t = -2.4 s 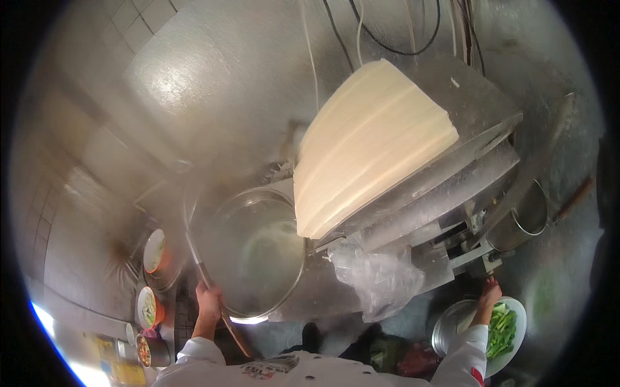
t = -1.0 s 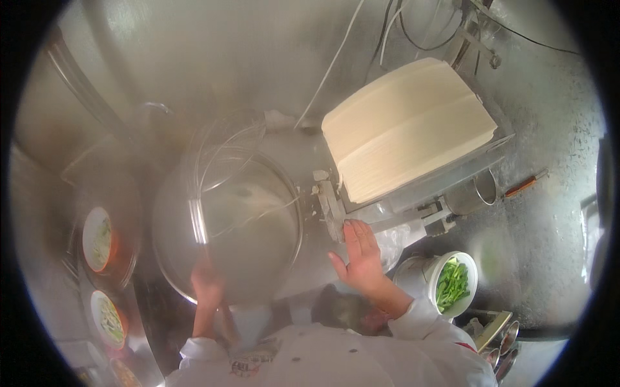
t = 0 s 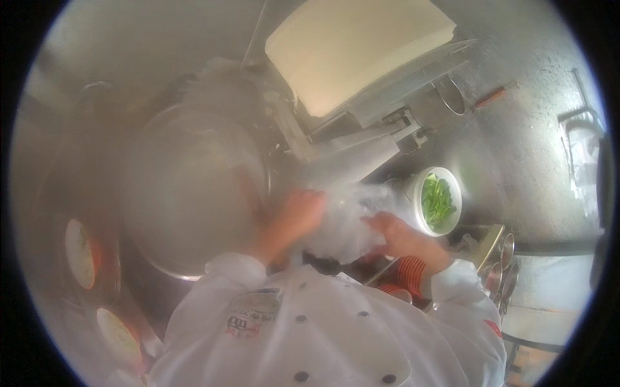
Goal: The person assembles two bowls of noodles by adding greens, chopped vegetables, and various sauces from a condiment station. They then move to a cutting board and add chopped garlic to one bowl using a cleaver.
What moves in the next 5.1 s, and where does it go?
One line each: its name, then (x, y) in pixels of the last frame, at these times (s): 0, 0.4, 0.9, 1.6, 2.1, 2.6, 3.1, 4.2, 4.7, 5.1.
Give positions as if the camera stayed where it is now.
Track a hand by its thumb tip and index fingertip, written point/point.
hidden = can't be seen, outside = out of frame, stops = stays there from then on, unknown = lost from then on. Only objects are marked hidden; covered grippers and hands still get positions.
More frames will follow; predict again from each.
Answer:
clear plastic bag: (344, 221) (370, 226) (433, 106) (407, 243) (378, 182) (405, 50) (382, 61) (353, 26) stops
left hand: (323, 213)/(323, 192) (324, 206)/(336, 194) (359, 172)/(386, 140) (400, 181)/(410, 193) (376, 134)/(398, 135) (278, 22)/(278, 23) (266, 23)/(261, 30) (131, 60)/(124, 52) (407, 297)/(419, 292) (426, 344)/(428, 340)
right hand: (381, 248)/(369, 218) (441, 182)/(436, 170) outside/(456, 1) (442, 292)/(455, 248) (446, 169)/(446, 155) outside (444, 16)/(439, 5) (428, 185)/(432, 180) (356, 386)/(350, 381) outside

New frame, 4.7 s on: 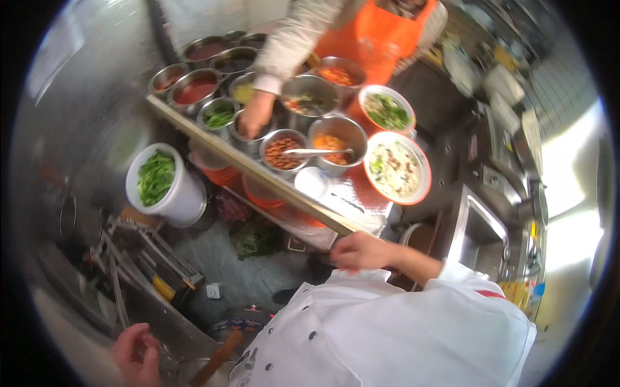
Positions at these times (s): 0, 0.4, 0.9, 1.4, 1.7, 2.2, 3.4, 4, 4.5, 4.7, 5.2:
orange-rimmed bowl of noodles with leafy greens: (387, 110) (387, 110) (388, 109) (413, 85) (330, 103) (196, 140) (188, 161) (200, 147) (182, 129) (186, 123) (193, 124)
pinch of cilantro leaves: hidden hidden hidden hidden hidden (214, 122) (297, 127) hidden hidden hidden hidden
left hand: (147, 347)/(144, 329) (233, 233)/(235, 220) (279, 194)/(283, 185) (295, 159)/(299, 151) (283, 129)/(294, 120) (171, 170)/(184, 149) (153, 187)/(164, 165) (168, 172)/(175, 150) (151, 149)/(164, 134) (154, 143)/(169, 130) (152, 132)/(168, 119)
right hand: (341, 261)/(338, 264) (427, 186)/(416, 180) (404, 131)/(397, 131) (434, 116)/(425, 106) (378, 126)/(364, 123) (222, 124)/(214, 117) (297, 128)/(299, 125) (304, 128)/(309, 129) (310, 136)/(313, 140) (329, 167)/(332, 170) (327, 131)/(331, 130)

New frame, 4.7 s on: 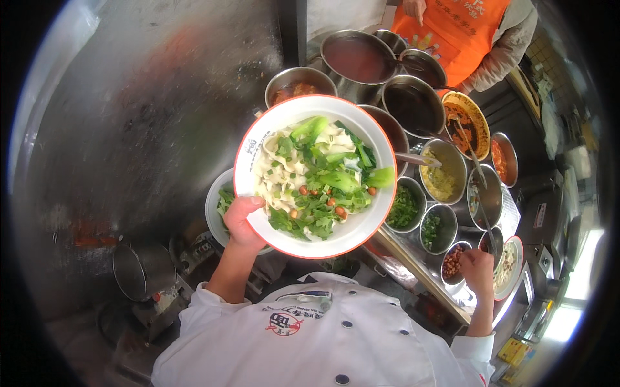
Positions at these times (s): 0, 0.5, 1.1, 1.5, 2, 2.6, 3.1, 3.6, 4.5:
orange-rimmed bowl of noodles with leafy greens: (316, 176) (318, 165) (396, 191) (401, 197) (406, 197) (418, 202) (431, 201) (453, 210) (272, 138)
steel ladle for diced vegetables: (487, 192) (487, 192) (487, 192) (487, 192) (487, 192) (502, 215) (503, 212) (528, 215) hidden
left hand: (249, 198)/(277, 174) (246, 178)/(273, 150) (347, 194)/(366, 171) (355, 197)/(373, 175) (369, 196)/(381, 173) (392, 207)/(394, 180) (404, 201)/(409, 183) (427, 212)/(431, 194) (218, 153)/(236, 140)
right hand: (465, 255)/(465, 257) (474, 211)/(476, 210) (430, 173)/(431, 171) (470, 153)/(468, 141) (500, 217)/(497, 202) (496, 231)/(493, 227) (512, 226)/(505, 224) (518, 258)/(519, 249) (406, 136)/(416, 122)

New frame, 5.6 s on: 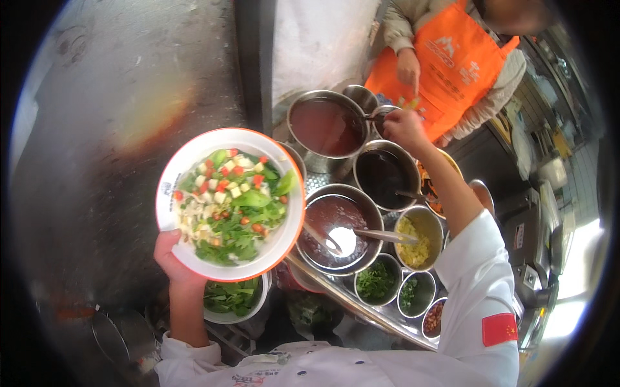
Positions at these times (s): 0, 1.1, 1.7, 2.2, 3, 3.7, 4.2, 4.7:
orange-rimmed bowl of noodles with leafy greens: (231, 204) (251, 188) (259, 185) (260, 185) (258, 188) (254, 189) (256, 188) (261, 182)
steel ladle for meat stew: (373, 118) (366, 130) (370, 132) (368, 125) (357, 129) (362, 130) stops
left hand: (171, 233)/(191, 197) (201, 206)/(216, 180) (209, 203)/(223, 177) (210, 198)/(224, 172) (205, 206)/(224, 183) (202, 207)/(218, 180) (205, 204)/(220, 177) (208, 199)/(223, 174)
right hand: (382, 120)/(385, 119) (401, 122)/(391, 126) (414, 128)/(402, 130) (403, 125)/(394, 126) (365, 133)/(367, 134) (370, 125)/(366, 132) (404, 125)/(393, 128) (409, 124)/(399, 126)

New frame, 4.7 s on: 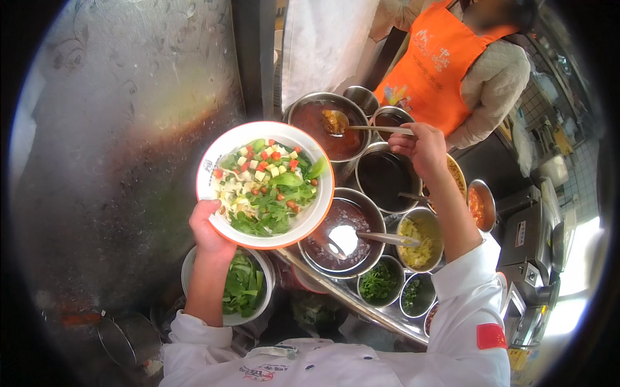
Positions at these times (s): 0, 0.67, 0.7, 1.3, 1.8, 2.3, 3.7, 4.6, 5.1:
orange-rimmed bowl of noodles with leafy greens: (265, 185) (265, 187) (265, 187) (266, 187) (269, 185) (278, 180) (337, 194) (352, 188) (359, 185)
steel ladle for meat stew: (368, 128) (328, 168) (329, 169) (373, 129) (373, 126) (359, 148) hidden (447, 158) (447, 158)
steel ladle for chili oil: hidden hidden hidden hidden hidden hidden (452, 201) (456, 216) (457, 216)
left hand: (212, 203)/(226, 177) (215, 202)/(232, 180) (215, 201)/(232, 180) (213, 208)/(230, 182) (218, 201)/(233, 177) (229, 198)/(244, 174) (281, 211)/(294, 183) unknown
right hand: (413, 125)/(402, 126) (405, 189)/(383, 181) (402, 198)/(380, 186) (427, 136)/(411, 137) (424, 126)/(410, 127) (440, 173)/(418, 166) (452, 218)/(453, 207) (463, 234)/(461, 224) (469, 233)/(466, 224)

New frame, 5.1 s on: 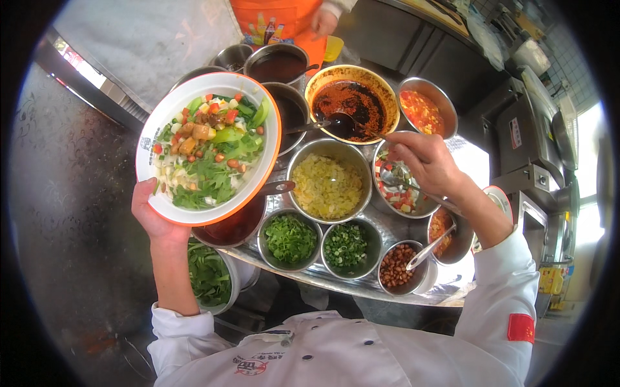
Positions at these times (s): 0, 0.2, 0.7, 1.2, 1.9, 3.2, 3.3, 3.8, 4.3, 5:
orange-rimmed bowl of noodles with leafy greens: (208, 148) (210, 146) (221, 141) (246, 126) (267, 105) (232, 103) (212, 107) (169, 142) (167, 144) (174, 137)
steel ladle for chili oil: (368, 132) (366, 128) (369, 126) (377, 114) (342, 117) (396, 83) (386, 106) hidden hidden hidden
steel ladle for dark sauce: (309, 127) (309, 127) (309, 127) hidden hidden hidden hidden (313, 125) (283, 109) (282, 91)
left hand: (152, 179)/(166, 152) (152, 175)/(168, 150) (162, 166)/(179, 139) (188, 149)/(201, 123) (212, 128)/(231, 102) (175, 132)/(194, 105) (157, 139)/(172, 113) (130, 177)/(139, 153) (132, 175)/(142, 152) (141, 165)/(150, 145)
right hand: (396, 149)/(389, 138) (398, 143)/(389, 133) (421, 120)/(405, 122) (434, 107)/(419, 104) (418, 201)/(409, 179) (468, 112)/(447, 105) (433, 114)/(420, 112) (340, 127)/(344, 110) (325, 88)/(318, 94) (351, 58)/(337, 68)

